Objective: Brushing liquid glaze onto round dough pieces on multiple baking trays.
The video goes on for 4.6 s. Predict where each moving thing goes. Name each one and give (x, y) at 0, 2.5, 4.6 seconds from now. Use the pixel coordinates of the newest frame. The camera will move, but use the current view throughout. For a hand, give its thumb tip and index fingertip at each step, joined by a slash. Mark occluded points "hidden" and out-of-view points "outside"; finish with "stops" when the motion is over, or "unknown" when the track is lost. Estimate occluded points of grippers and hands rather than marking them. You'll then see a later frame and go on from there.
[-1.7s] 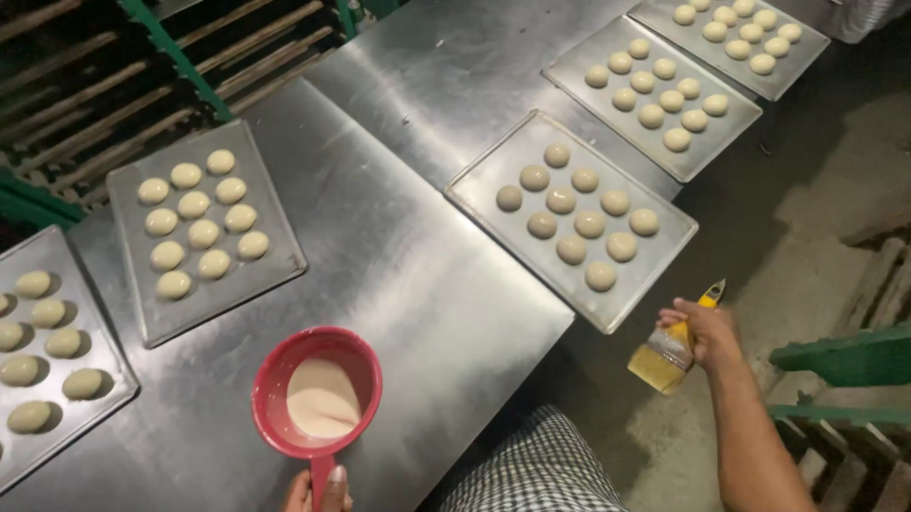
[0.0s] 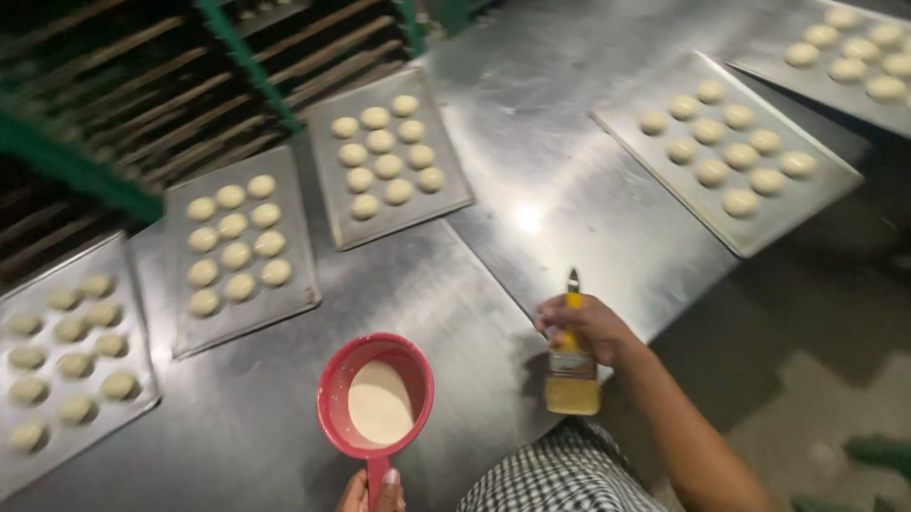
red plastic scoop cup: (376, 397) (484, 387) (499, 352)
yellow-handled brush: (572, 348) (555, 216) (511, 332)
metal tray of dough balls: hidden outside (523, 109)
left hand: (393, 475)/(387, 473) (534, 432)/(530, 432) (553, 398)/(542, 403)
right hand: (548, 313)/(545, 311) (533, 199)/(537, 197) (591, 177)/(598, 144)

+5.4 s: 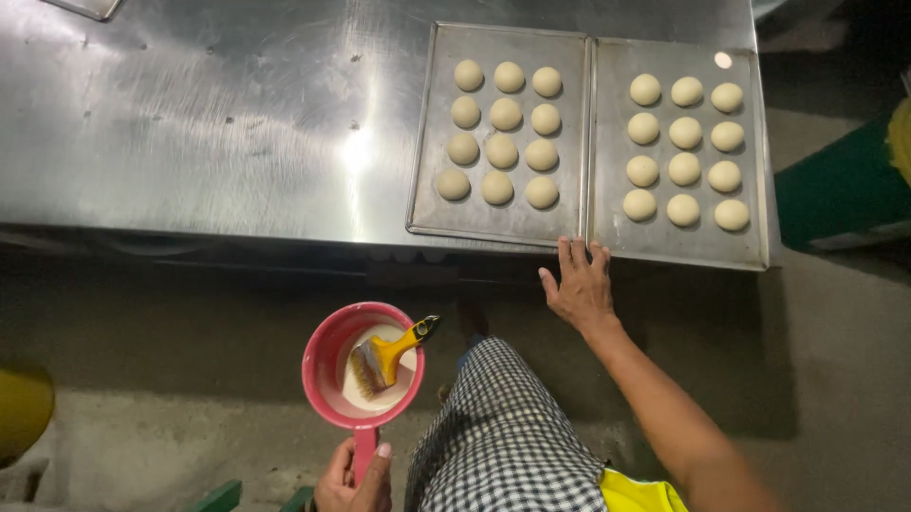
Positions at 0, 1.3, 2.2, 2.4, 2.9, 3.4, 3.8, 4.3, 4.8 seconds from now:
red plastic scoop cup: (363, 367) (422, 404) (401, 401) (409, 396) (403, 391) (378, 369) (304, 343) (286, 327) (251, 330)
yellow-handled brush: (389, 354) (415, 418) (413, 402) (403, 424) (413, 384) (469, 305) (512, 236) (525, 87) (542, 87)
metal tray of dough balls: (501, 135) (408, 281) stops
metal tray of dough balls: (682, 152) (517, 363) stops
left hand: (385, 450)/(375, 442) (445, 471)/(440, 471) (420, 472)/(416, 477) (423, 468)/(418, 474) (414, 459)/(411, 458) (389, 450)/(386, 445) (339, 426)/(339, 421) (332, 393)/(334, 396) (302, 394)/(306, 397)
right hand: (543, 273)/(564, 238) (425, 426)/(397, 418) (432, 428)/(399, 415) (408, 437)/(395, 435) (430, 395)/(401, 393) (473, 312)/(469, 288) (510, 225)/(510, 213) (547, 96)/(549, 84) (549, 82)/(555, 71)

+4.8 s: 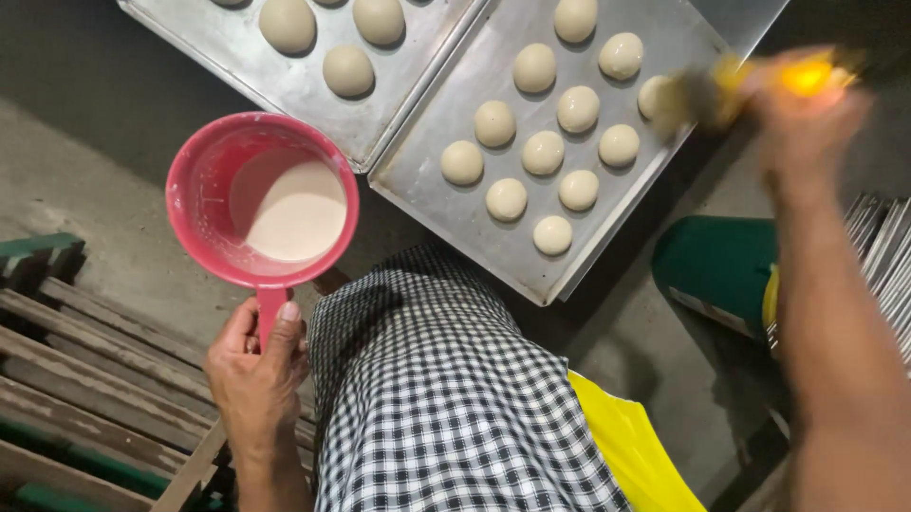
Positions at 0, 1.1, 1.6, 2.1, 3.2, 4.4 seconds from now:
red plastic scoop cup: (262, 202) (237, 182) (367, 210) (394, 223) (380, 233) (381, 233)
yellow-handled brush: (747, 85) outside (575, 170) (567, 326) (700, 125) (588, 185)
left hand: (290, 307)/(292, 308) (274, 286)/(276, 286) (361, 309)/(361, 306) (374, 318)/(371, 312) (365, 321)/(364, 321) (365, 322)/(362, 323)
right hand: (763, 85)/(777, 74) outside (576, 171)/(590, 157) (581, 340)/(569, 323) (706, 113)/(711, 119) (586, 188)/(594, 175)

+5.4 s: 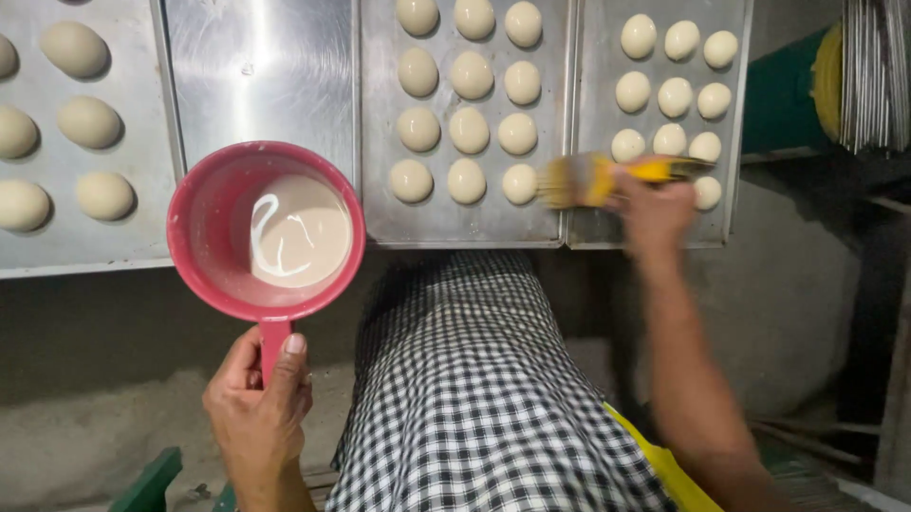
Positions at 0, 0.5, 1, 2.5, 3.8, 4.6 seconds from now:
red plastic scoop cup: (266, 232) (290, 231) (303, 225) (302, 232) (293, 262) (313, 307)
yellow-handled brush: (619, 176) (534, 178) (761, 212) (662, 106) (784, 184) (798, 230)
left hand: (296, 340)/(295, 336) (322, 337)/(322, 338) (333, 334)/(327, 323) (339, 336)/(334, 327) (336, 363)/(331, 354) (336, 408)/(332, 398)
right hand: (620, 170)/(633, 168) (532, 178)/(547, 168) (763, 205)/(773, 205) (654, 112)/(657, 111) (777, 185)/(800, 178) (826, 196)/(834, 191)

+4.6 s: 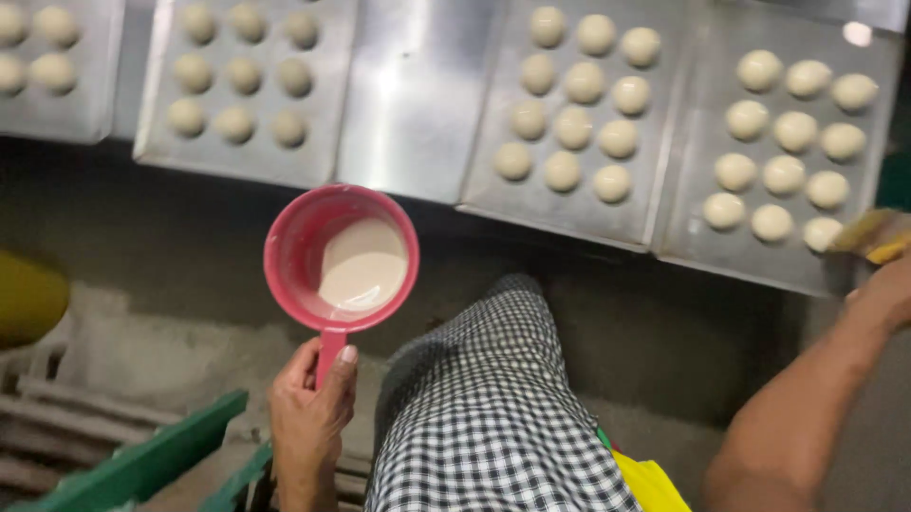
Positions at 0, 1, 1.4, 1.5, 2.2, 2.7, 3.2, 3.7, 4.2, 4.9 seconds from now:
red plastic scoop cup: (342, 259) (316, 286) (308, 260) (309, 257) (248, 172) (230, 145) (205, 123) (207, 134) stops
yellow-handled brush: (880, 247) (303, 266) (294, 247) (298, 245) (569, 186) (379, 112) (508, 62) (713, 14) (398, 254) (479, 209)
left hand: (348, 349)/(348, 345) (322, 367)/(325, 361) (299, 343)/(301, 332) (294, 333)/(293, 327) (225, 257)/(236, 252) (211, 230)/(221, 229) (199, 210)/(207, 211) (198, 217)/(206, 215) stops
right hand: outside (308, 272)/(303, 254) (313, 266)/(283, 249) (310, 265)/(279, 248) (577, 181)/(596, 176) (400, 124)/(401, 105) (509, 59)/(514, 49) (691, 15)/outside (428, 266)/(406, 245) (505, 222)/(492, 207)

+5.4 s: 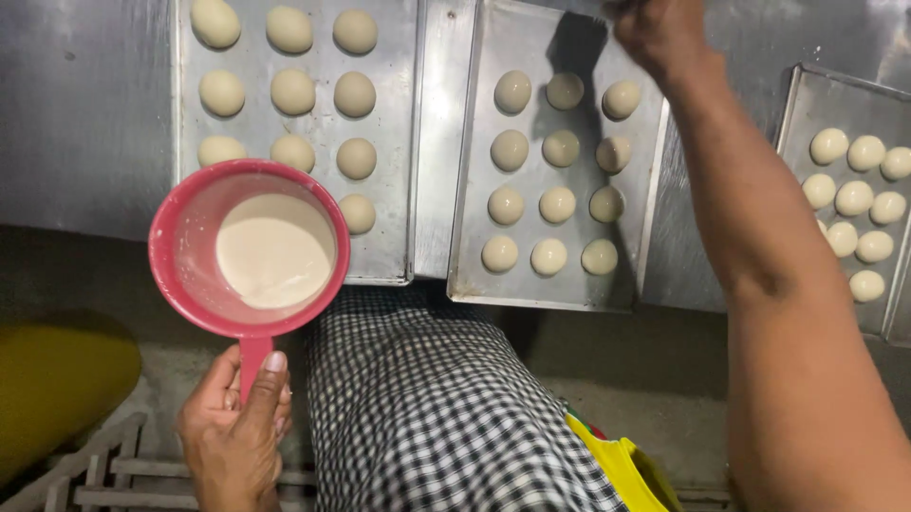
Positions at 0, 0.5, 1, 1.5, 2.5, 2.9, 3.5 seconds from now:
red plastic scoop cup: (249, 250) (260, 243) (264, 239) (278, 235) (331, 242) (272, 247) (258, 230)
yellow-handled brush: (617, 237) (655, 214) (632, 263) (731, 80) (508, 216) (668, 179) (696, 172)
left hand: (279, 358)/(275, 349) (289, 350)/(285, 334) (289, 348)/(284, 331) (296, 350)/(289, 329) (324, 345)/(323, 340) (281, 354)/(281, 347) (266, 336)/(268, 325)

